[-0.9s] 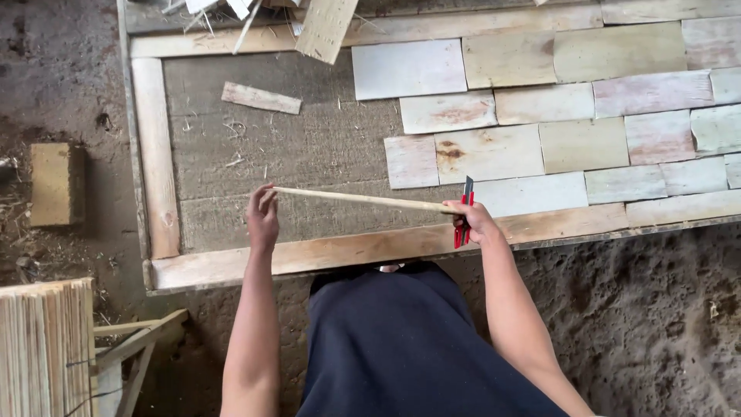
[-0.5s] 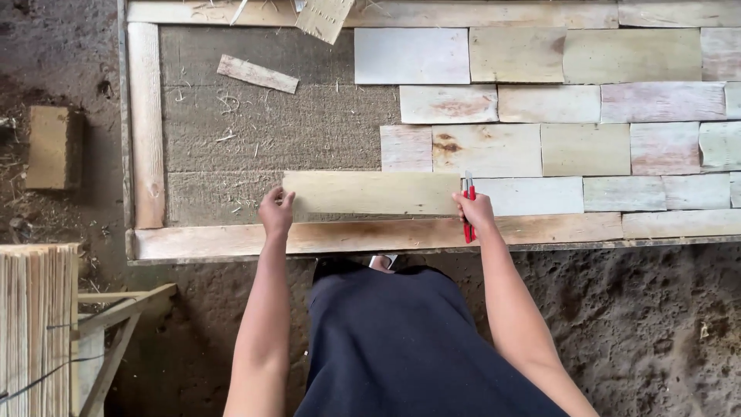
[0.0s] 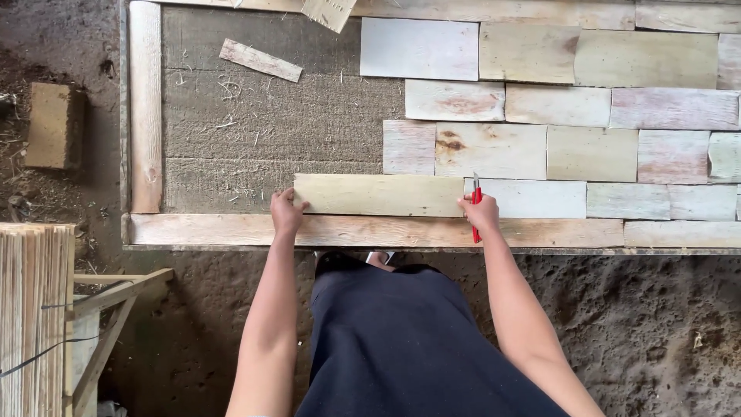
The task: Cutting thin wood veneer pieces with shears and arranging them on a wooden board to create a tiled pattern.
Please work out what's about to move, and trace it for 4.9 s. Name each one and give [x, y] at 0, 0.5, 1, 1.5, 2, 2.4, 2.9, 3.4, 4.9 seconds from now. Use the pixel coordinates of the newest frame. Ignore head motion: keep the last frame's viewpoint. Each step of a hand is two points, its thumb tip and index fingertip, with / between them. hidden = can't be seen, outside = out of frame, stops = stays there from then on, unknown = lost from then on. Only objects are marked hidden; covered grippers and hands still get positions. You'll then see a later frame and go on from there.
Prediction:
red utility knife: [476, 210] [474, 211] [477, 212] [477, 213] [476, 212] [452, 207] [457, 206] [456, 207] [427, 208]
left hand: [309, 206]/[292, 190] [309, 207]/[294, 188] [310, 207]/[296, 189] [311, 208]/[297, 189] [318, 210]/[297, 187] [327, 220]/[307, 190] [325, 219]/[306, 191] [327, 220]/[306, 195] [300, 238]/[296, 226]
right hand: [459, 201]/[464, 199] [461, 204]/[462, 200] [464, 205]/[464, 201] [464, 206]/[464, 201] [460, 208]/[463, 200] [438, 220]/[445, 200] [437, 220]/[455, 195] [436, 222]/[455, 195] [420, 215]/[419, 213]

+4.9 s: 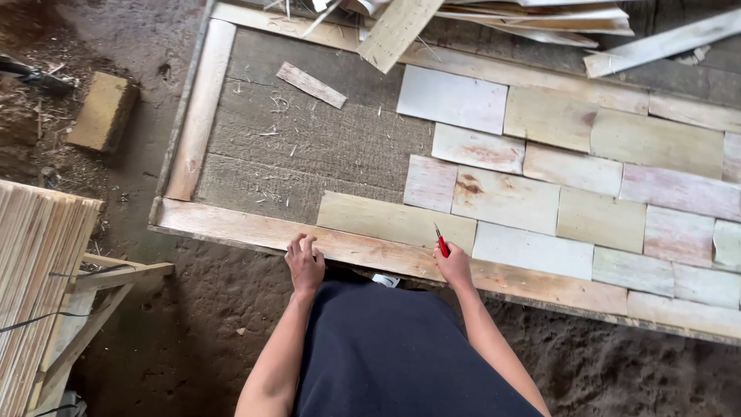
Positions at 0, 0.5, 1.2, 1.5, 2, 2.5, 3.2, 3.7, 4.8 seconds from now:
red utility knife: [442, 244] [412, 222] [364, 111] [346, 8] outside [413, 42] [383, 98] [389, 97] [418, 61]
short narrow pinkish veneer strip: [311, 86] [311, 86] [311, 86] [314, 91] [317, 97] [324, 32] outside stops
small pale square veneer piece: hidden hidden hidden outside outside outside [325, 51] outside outside
long tan veneer strip with dimples: [401, 25] [401, 25] [401, 25] [401, 25] [401, 25] [401, 25] [401, 25] [401, 25] outside
left hand: [316, 251]/[315, 239] [290, 223]/[292, 217] [284, 100]/[295, 86] [295, 85]/[303, 63] [297, 96]/[301, 74] [303, 34]/[293, 16] [332, 94]/[334, 84] outside [354, 11]/[347, 12]
right hand: [434, 250]/[433, 248] [406, 229]/[404, 226] [350, 107]/[349, 117] outside/[336, 4] outside [409, 27]/[411, 33] [358, 92]/[369, 103] [379, 79]/[385, 85] [411, 51]/[414, 55]

